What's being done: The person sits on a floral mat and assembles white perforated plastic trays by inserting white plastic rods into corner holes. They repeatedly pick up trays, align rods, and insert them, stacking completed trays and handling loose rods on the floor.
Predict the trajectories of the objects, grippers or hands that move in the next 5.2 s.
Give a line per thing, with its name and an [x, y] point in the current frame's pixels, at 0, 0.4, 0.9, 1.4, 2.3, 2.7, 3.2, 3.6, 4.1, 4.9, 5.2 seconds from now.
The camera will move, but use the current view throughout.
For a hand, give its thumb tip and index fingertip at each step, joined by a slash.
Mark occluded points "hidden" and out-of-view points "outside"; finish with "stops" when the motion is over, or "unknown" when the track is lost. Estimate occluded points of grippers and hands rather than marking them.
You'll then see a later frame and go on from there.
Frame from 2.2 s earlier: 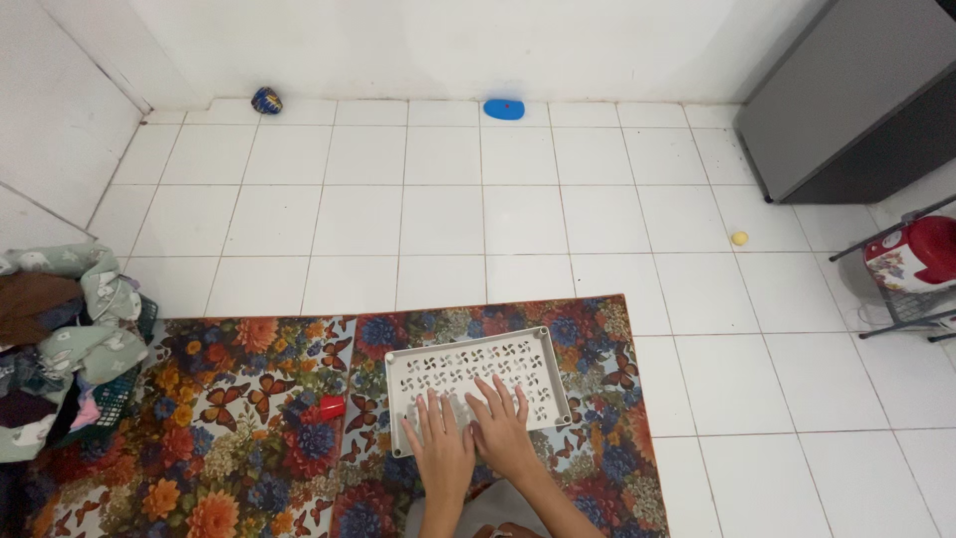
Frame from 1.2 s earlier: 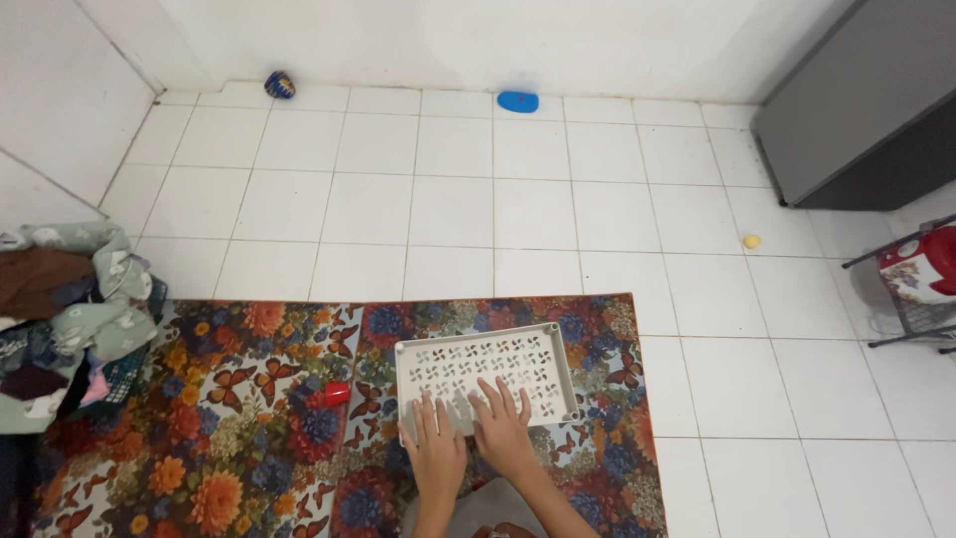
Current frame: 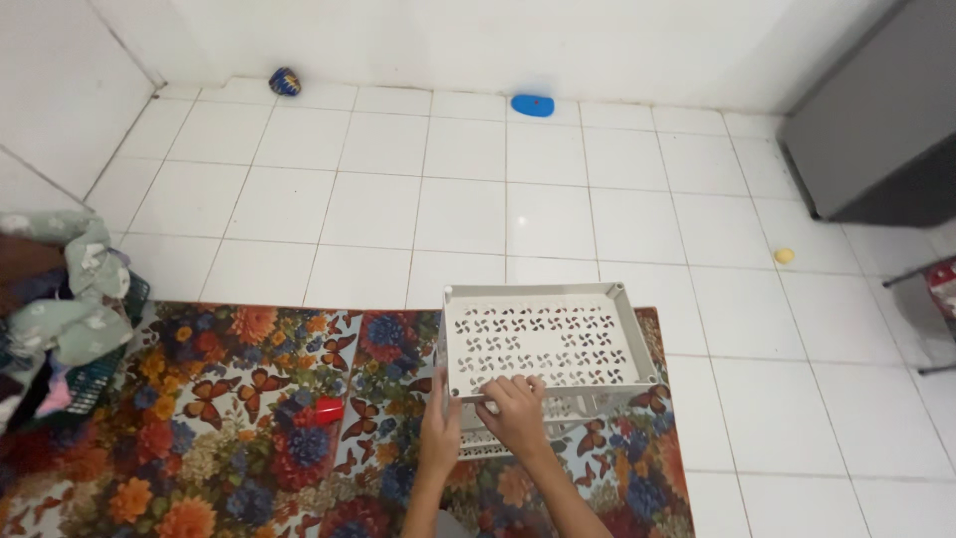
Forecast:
white perforated plastic tray: [544, 342] [576, 345] [588, 350] [587, 328] [524, 375] [493, 371] [495, 370] [503, 374] [531, 375] [520, 398] [500, 406]
white tiered plastic rack: [508, 429] [519, 433] [563, 432] [564, 409] [502, 447] [504, 459] [505, 460] [515, 444] [540, 479] [529, 524] [528, 527]
left hand: [454, 394]/[440, 369] [477, 387]/[478, 373] [474, 377]/[473, 356] [475, 369]/[479, 366] [374, 402]/[393, 393] [538, 406]/[519, 390] [537, 409]/[515, 399] [514, 413]/[506, 414] [506, 412]/[501, 405] [581, 447]/[548, 456] [592, 446]/[546, 462]
right hand: [480, 402]/[485, 396] [497, 401]/[518, 389] [507, 400]/[524, 382] [509, 382]/[530, 372] [600, 415]/[637, 405] [572, 400]/[558, 400] [565, 401]/[556, 397] [537, 443]/[529, 431] [603, 411]/[606, 383] [569, 433]/[557, 430] [552, 442]/[542, 426]

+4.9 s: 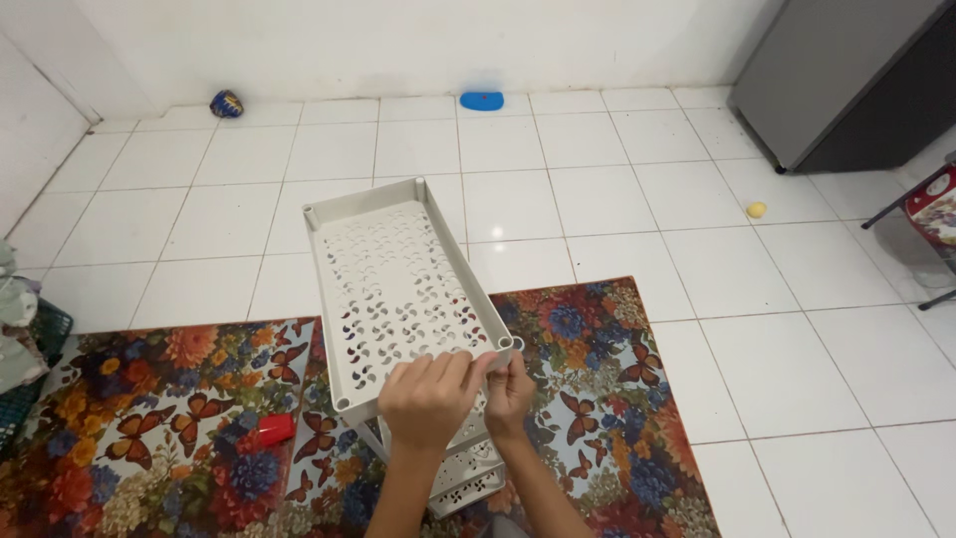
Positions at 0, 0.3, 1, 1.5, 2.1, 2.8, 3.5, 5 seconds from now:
white perforated plastic tray: [403, 296] [382, 310] [394, 297] [364, 328] [391, 318] [352, 344] [329, 336] [394, 293]
white tiered plastic rack: [456, 463] [458, 470] [447, 422] [438, 404] [451, 406] [374, 433] [478, 391] [491, 411]
left hand: [494, 352]/[460, 372] [511, 356]/[463, 384] [446, 402]/[406, 412] [314, 426]/[315, 435] [368, 395]/[361, 393] [526, 367]/[482, 386] [466, 416]/[429, 433] [494, 374]/[466, 379]
right hand: [500, 363]/[492, 366] [485, 378]/[476, 364] [439, 428]/[432, 422] [513, 314]/[507, 289] [513, 303]/[522, 272] [498, 379]/[490, 379] [521, 356]/[491, 343] [543, 362]/[528, 363]

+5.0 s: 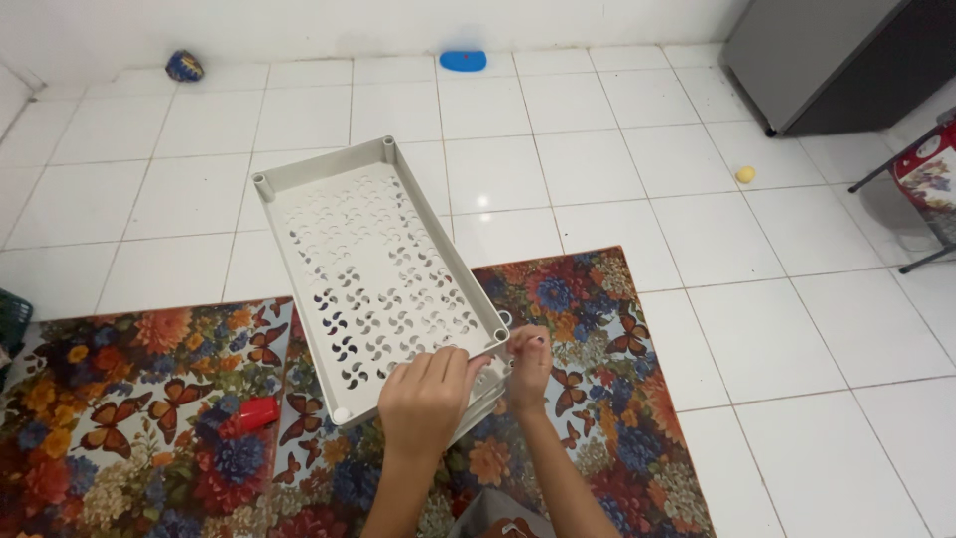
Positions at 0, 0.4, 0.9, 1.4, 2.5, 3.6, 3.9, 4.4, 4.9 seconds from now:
white perforated plastic tray: [376, 276] [364, 274] [363, 272] [363, 272] [379, 272] [372, 296] [458, 278] [378, 363] outside
white tiered plastic rack: [481, 396] [481, 387] [453, 401] [440, 404] [449, 364] [373, 425] [358, 401] [398, 385] [436, 370]
white plastic rod: [523, 342] [524, 351] [505, 347] [493, 355] [427, 416] [336, 448] stops
white plastic rod: hidden hidden hidden hidden [513, 242] [532, 345] [519, 336] [534, 350] [549, 362]
left hand: [484, 361]/[455, 367] [468, 367]/[439, 351] [443, 409]/[397, 460] [403, 414]/[384, 401] [397, 426]/[365, 416] [529, 325]/[513, 327] [479, 320]/[461, 337] [493, 510]/[448, 475] outside
right hand: [533, 343]/[517, 344] [530, 358]/[522, 350] [496, 364]/[501, 355] [493, 364]/[495, 353] [443, 416]/[468, 372] [529, 335]/[520, 337] [523, 330]/[514, 338] [596, 351]/[558, 308] outside/[359, 453]

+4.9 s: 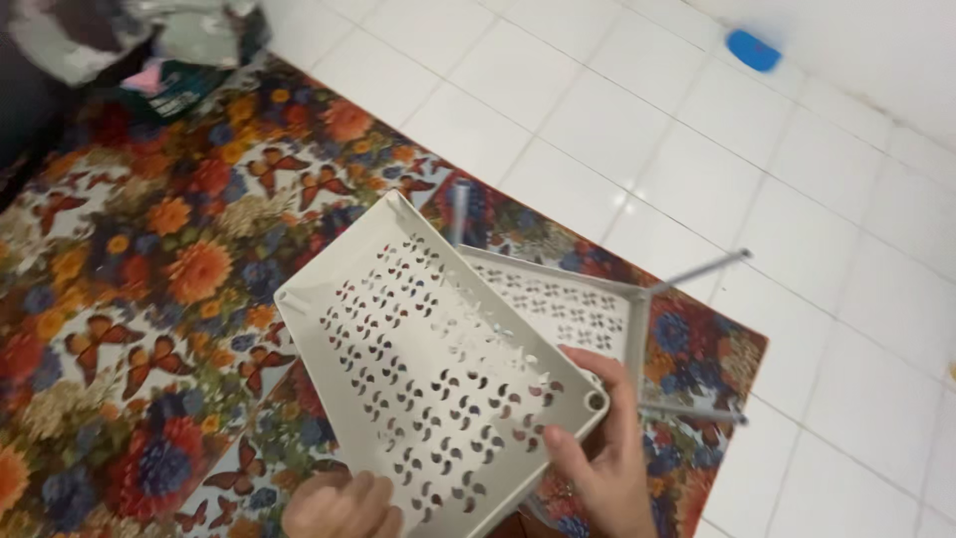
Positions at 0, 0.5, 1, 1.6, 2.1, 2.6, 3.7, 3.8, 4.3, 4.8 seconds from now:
white perforated plastic tray: [436, 374] [273, 331] [293, 410] [280, 469] [263, 454] [284, 439] stops
white plastic rod: [506, 331] [506, 331] [506, 331] [506, 331] [506, 331] [506, 331] [584, 291] [584, 291] [439, 300] [354, 324]
left hand: [405, 472]/[390, 480] [248, 405]/[250, 391] [262, 455]/[256, 441] [259, 521]/[250, 509] [266, 502]/[253, 495] [328, 444]/[321, 423] [562, 298]/[568, 285] [561, 299]/[567, 289] [423, 306]/[428, 293] [339, 346]/[318, 347]
right hand: [544, 422]/[570, 359] [329, 345]/[349, 314] [355, 401]/[359, 382] [333, 459]/[330, 442] [318, 457]/[320, 440] [395, 429]/[393, 414] [588, 305]/[585, 292] [587, 307]/[583, 297] [471, 349]/[472, 331] [371, 359]/[374, 348]

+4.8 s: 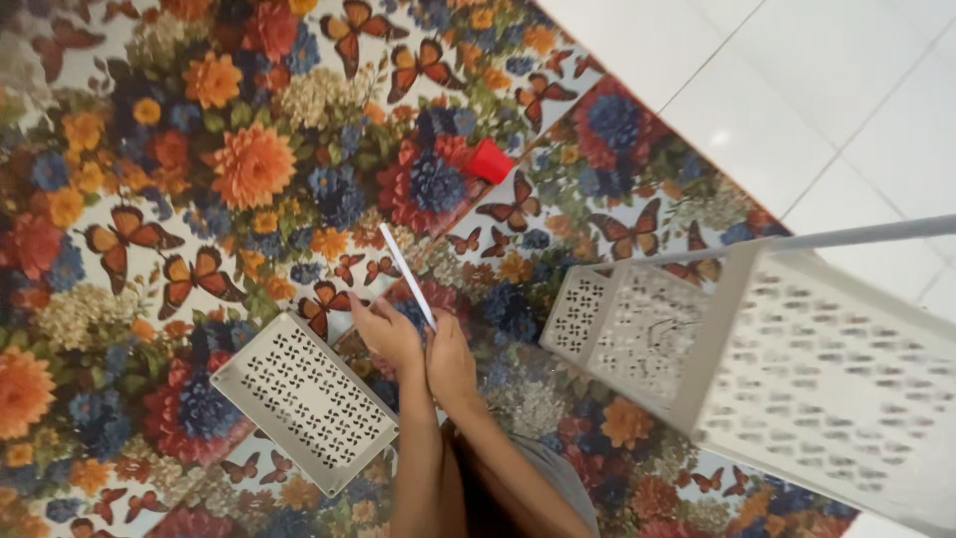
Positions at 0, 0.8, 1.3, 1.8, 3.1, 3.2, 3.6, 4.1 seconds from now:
white tiered plastic rack: [762, 366] [762, 366] [762, 366] [748, 361] [742, 315] [727, 303] [736, 315] [717, 275]
white plastic rod: [408, 276] [411, 376] stops
white plastic rod: [839, 468] [839, 468] [839, 468] [839, 468] [738, 456] [697, 438] [667, 443] [821, 317]
left hand: [380, 296]/[349, 290] [415, 306]/[389, 285] [635, 328]/[632, 287] [639, 295]/[660, 238] [688, 399]/[668, 364] [670, 377]/[648, 341] [660, 375]/[647, 336] [616, 317]/[576, 281]
right hand: [427, 331]/[432, 313] [445, 330]/[439, 309] [658, 387]/[696, 361] [680, 414]/[702, 381] [770, 473]/[762, 469] [720, 443]/[702, 453] [682, 441]/[660, 450] [763, 407]/[765, 392]

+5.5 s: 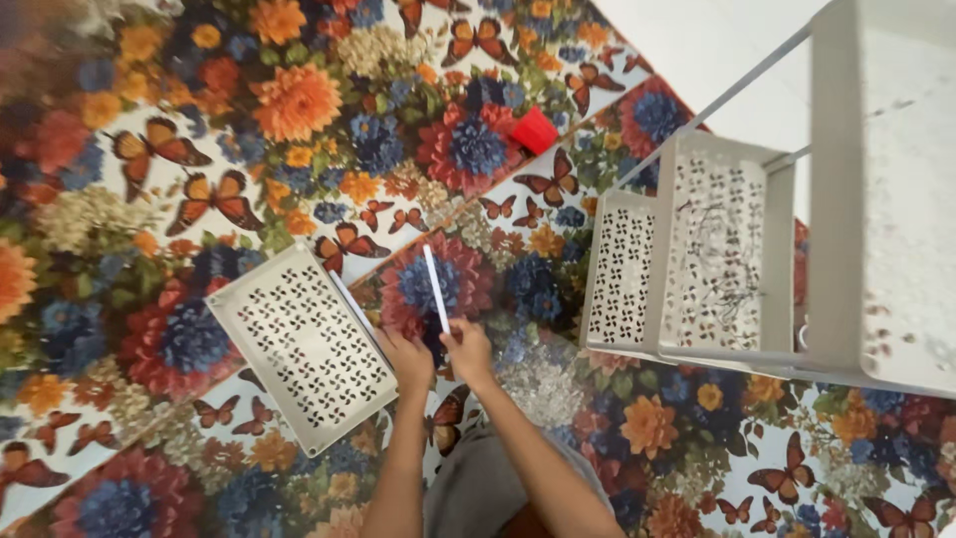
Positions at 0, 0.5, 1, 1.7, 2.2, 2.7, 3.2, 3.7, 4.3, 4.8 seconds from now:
white tiered plastic rack: [769, 247] [769, 247] [769, 247] [769, 247] [769, 247] [769, 247] [769, 247] [954, 287] [932, 268] outside
white plastic rod: [360, 317] [373, 299] [396, 301] [417, 302] stops
white plastic rod: [436, 290] [423, 292] [409, 294] [418, 295] [458, 307] stops
left hand: [415, 331]/[380, 314] [401, 317]/[367, 305] [418, 323]/[415, 309] [410, 320]/[396, 299] [452, 312]/[430, 287] [634, 320]/[622, 271] [860, 497]/[899, 444] [793, 401]/[785, 376] [821, 402]/[846, 383] [879, 436]/[875, 418]
right hand: [440, 333]/[447, 319] [429, 328]/[435, 315] [433, 324]/[430, 309] [451, 305]/[448, 290] [481, 307]/[482, 291] [658, 327]/[658, 294] [908, 459]/[897, 439] [924, 454]/outside [861, 387]/[810, 395] outside

